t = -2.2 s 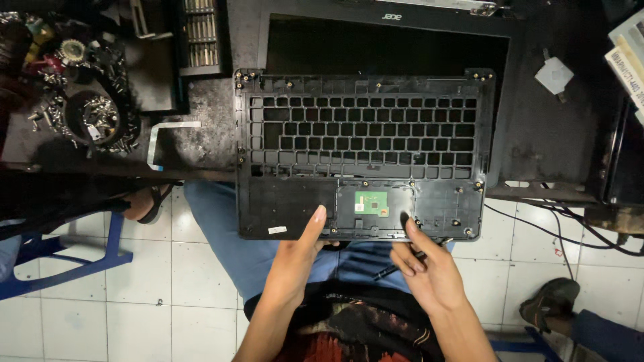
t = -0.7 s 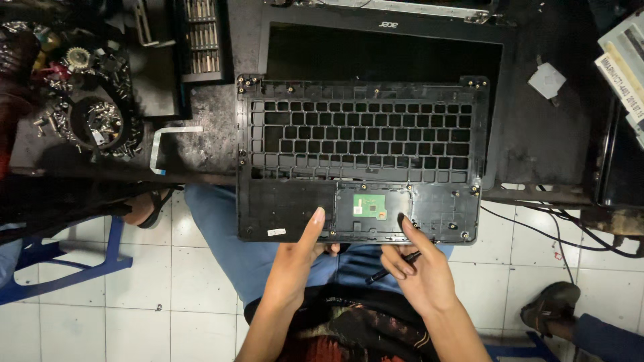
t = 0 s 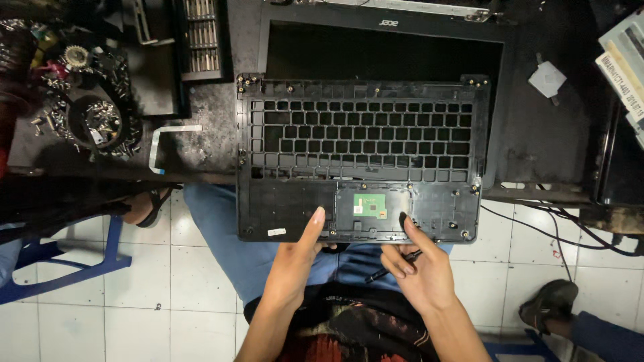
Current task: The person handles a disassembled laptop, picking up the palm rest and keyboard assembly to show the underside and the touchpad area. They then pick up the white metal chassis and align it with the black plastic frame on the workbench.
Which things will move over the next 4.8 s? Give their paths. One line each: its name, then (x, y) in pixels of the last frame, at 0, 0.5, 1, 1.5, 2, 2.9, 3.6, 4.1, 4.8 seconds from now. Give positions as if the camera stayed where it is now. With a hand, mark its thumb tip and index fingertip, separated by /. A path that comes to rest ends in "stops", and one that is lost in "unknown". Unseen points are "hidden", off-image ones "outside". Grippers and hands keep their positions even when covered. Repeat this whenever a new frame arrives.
black laptop palm rest frame: (360, 161) (362, 162) (362, 162) (361, 162) (360, 162) (361, 164) (364, 161) (363, 161) (429, 167)
left hand: (326, 213)/(330, 233) (323, 212)/(335, 239) (325, 215)/(335, 227) (327, 214)/(315, 252) (326, 213)/(342, 242) (327, 212)/(326, 250) (327, 210)/(346, 228) (327, 211)/(347, 232) (337, 295)/(350, 270)
right hand: (402, 224)/(415, 245) (404, 226)/(416, 247) (403, 228)/(415, 248) (404, 225)/(416, 247) (404, 224)/(418, 249) (406, 225)/(416, 246) (404, 222)/(414, 246) (405, 223)/(416, 246) (474, 260)/(473, 247)

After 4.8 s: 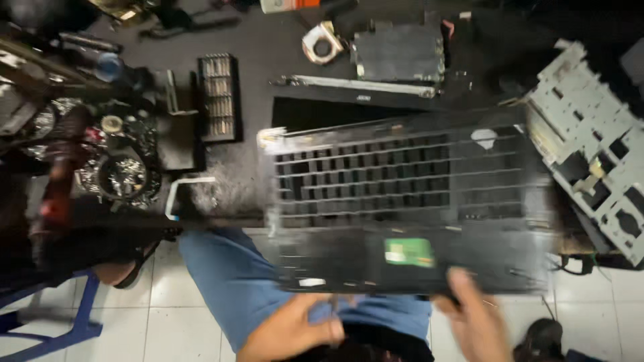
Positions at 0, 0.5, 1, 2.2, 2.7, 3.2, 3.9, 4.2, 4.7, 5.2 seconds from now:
black laptop palm rest frame: (404, 206) (420, 193) (382, 206) (392, 198) (278, 192) (609, 133) (354, 203) (353, 173) (362, 167) (362, 167)
white metal chassis plate: (596, 149) (596, 149) (596, 149) (596, 149) (596, 149) (596, 149) (596, 149) (596, 149) (596, 149) (610, 160)
slim black screwdriver: hidden hidden (562, 283) hidden hidden hidden hidden (572, 314) (590, 309) (597, 307)
left hand: (338, 317)/(347, 298) (413, 341)/(395, 240) (250, 239)/(275, 210) (334, 262)/(312, 232) (259, 265)/(243, 269) outside (275, 253)/(265, 236) (268, 221)/(251, 213) (241, 229)/(238, 211) (238, 239)/(243, 228)
right hand: (451, 286)/(449, 276) (437, 303)/(404, 243) (544, 248)/(539, 241) (486, 244)/(484, 235) (456, 266)/(480, 225) (521, 200)/(552, 199) (432, 280)/(412, 282) (627, 273)/(623, 285) (636, 249)/(619, 258) outside/(629, 273)

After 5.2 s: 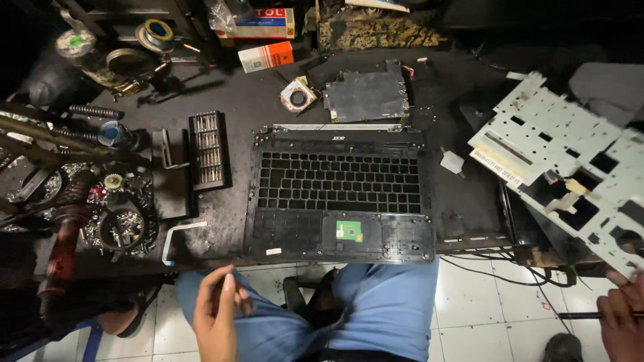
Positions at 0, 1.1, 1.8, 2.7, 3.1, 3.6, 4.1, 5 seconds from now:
white metal chassis plate: (574, 171) (369, 244) (376, 252) (498, 197) (334, 155) (338, 218) (333, 225) (318, 243)
slim black screwdriver: (589, 316) hidden hidden hidden hidden hidden (436, 266) hidden
left hand: (230, 280)/(234, 269) (303, 284)/(339, 284) (309, 295)/(348, 316) (434, 248)/(455, 212) (314, 218)/(331, 182) (305, 258)/(279, 241) (324, 272)/(327, 246) (297, 287)/(295, 270)
right hand: (643, 283)/(612, 278) (484, 266)/(487, 251) (481, 280)/(477, 266) (534, 278)/(514, 276) (526, 246)/(523, 229) (433, 250)/(437, 246) (373, 260)/(372, 255) (391, 264)/(397, 248)

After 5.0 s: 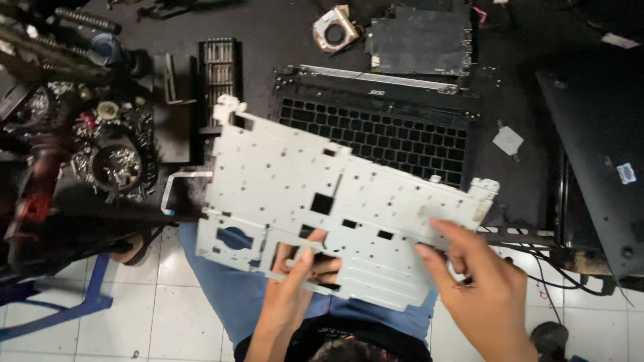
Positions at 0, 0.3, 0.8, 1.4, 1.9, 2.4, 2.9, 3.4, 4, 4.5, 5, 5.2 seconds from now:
white metal chassis plate: (337, 209) (301, 227) (293, 226) (305, 227) (342, 215) (384, 194) (372, 191) (364, 188) (389, 137) (599, 244) (537, 224) (441, 238)
slim black screwdriver: hidden hidden (490, 266) (465, 267) (474, 273) (496, 271) (481, 270) (485, 266) hidden hidden hidden hidden
left hand: (308, 255)/(307, 234) (266, 264)/(266, 238) (263, 271)/(261, 249) (282, 279)/(286, 256) (311, 268)/(327, 248) (335, 255)/(353, 234) (336, 243)/(352, 215) (338, 237)/(333, 212) (404, 218)/(420, 194) (495, 245)/(639, 272) (349, 241)/(346, 196) (298, 243)/(289, 201)
right hand: (425, 250)/(438, 234) (445, 246)/(442, 230) (446, 238)/(445, 244) (452, 235)/(459, 245) (454, 231)/(467, 233) (506, 218)/(511, 222) (500, 216)/(498, 236) (493, 223)/(497, 199) (509, 239)/(514, 210) unknown

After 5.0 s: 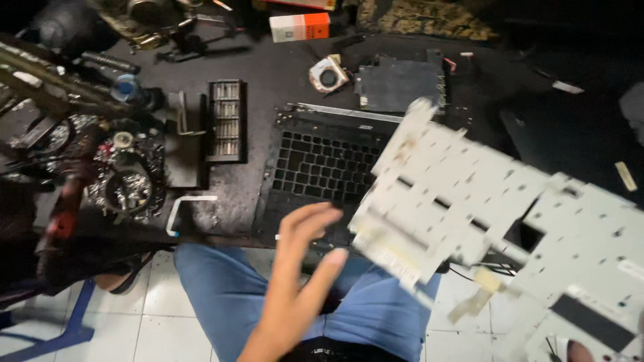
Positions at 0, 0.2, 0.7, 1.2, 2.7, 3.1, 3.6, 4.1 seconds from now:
white metal chassis plate: (513, 246) (427, 259) (385, 235) (362, 196) (362, 189) stops
slim black screwdriver: hidden hidden hidden hidden (520, 219) (525, 212) (531, 202) (537, 192)
left hand: (342, 257)/(339, 218) (296, 262)/(287, 224) (288, 252)/(273, 213) (281, 185)/(261, 162) (309, 172)/(290, 128) (311, 168)/(290, 128) (307, 170)/(288, 131) (274, 160)/(274, 133)
right hand: (628, 265)/(615, 259) (547, 266)/(539, 264) (470, 250)/(484, 244) (432, 196)/(456, 181) (433, 185)/(452, 160) (446, 167)/(462, 147) (453, 145)/(453, 144) (460, 170)/(481, 159)

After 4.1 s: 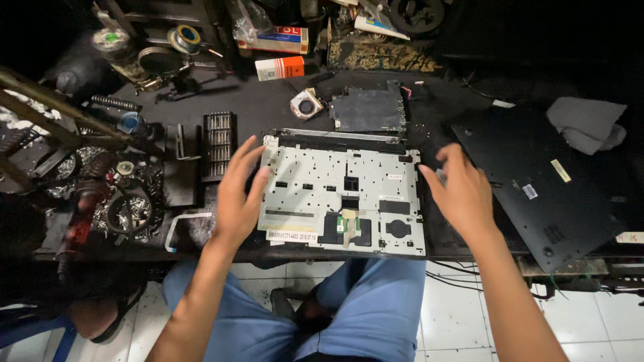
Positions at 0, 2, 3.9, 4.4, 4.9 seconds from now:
slim black screwdriver: (488, 184) (526, 176) stops
left hand: (266, 171)/(264, 149) (435, 288)/(439, 270) (260, 290)/(274, 279) (274, 181)/(270, 152) (289, 169)/(280, 139)
right hand: (424, 172)/(440, 162) (435, 263)/(452, 250) unknown

